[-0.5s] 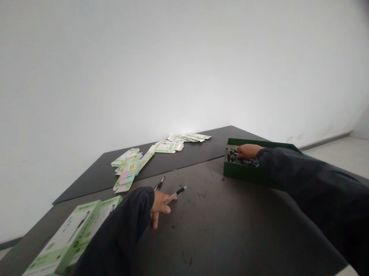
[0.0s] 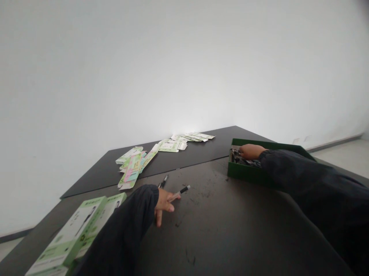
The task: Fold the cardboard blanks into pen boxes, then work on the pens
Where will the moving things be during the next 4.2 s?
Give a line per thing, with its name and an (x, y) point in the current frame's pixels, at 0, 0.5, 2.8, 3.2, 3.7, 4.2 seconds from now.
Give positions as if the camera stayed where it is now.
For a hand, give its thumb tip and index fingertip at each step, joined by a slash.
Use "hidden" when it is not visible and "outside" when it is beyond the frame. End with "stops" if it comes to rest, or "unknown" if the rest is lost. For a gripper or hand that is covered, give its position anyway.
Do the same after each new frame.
thin black ink refill: hidden (230, 141) (198, 178) stops
right hand: (241, 154)/(243, 155) (240, 134)/(237, 133) (209, 168)/(207, 170) (209, 168)/(208, 170) (208, 172)/(208, 174) (207, 175)/(206, 177)

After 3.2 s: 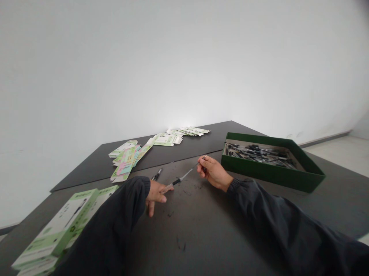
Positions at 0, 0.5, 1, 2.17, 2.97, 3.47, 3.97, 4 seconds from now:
right hand: (202, 161)/(201, 162) (201, 165)/(201, 166) (199, 167)/(199, 169) (197, 170)/(196, 172) (201, 167)/(201, 169) stops

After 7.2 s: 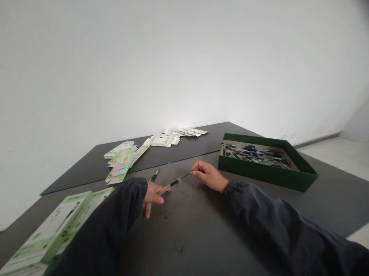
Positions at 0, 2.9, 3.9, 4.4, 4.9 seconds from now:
thin black ink refill: (183, 177) (179, 180) (177, 182) stops
right hand: (195, 173)/(193, 171) (190, 178)/(187, 174) (189, 178)/(186, 178) stops

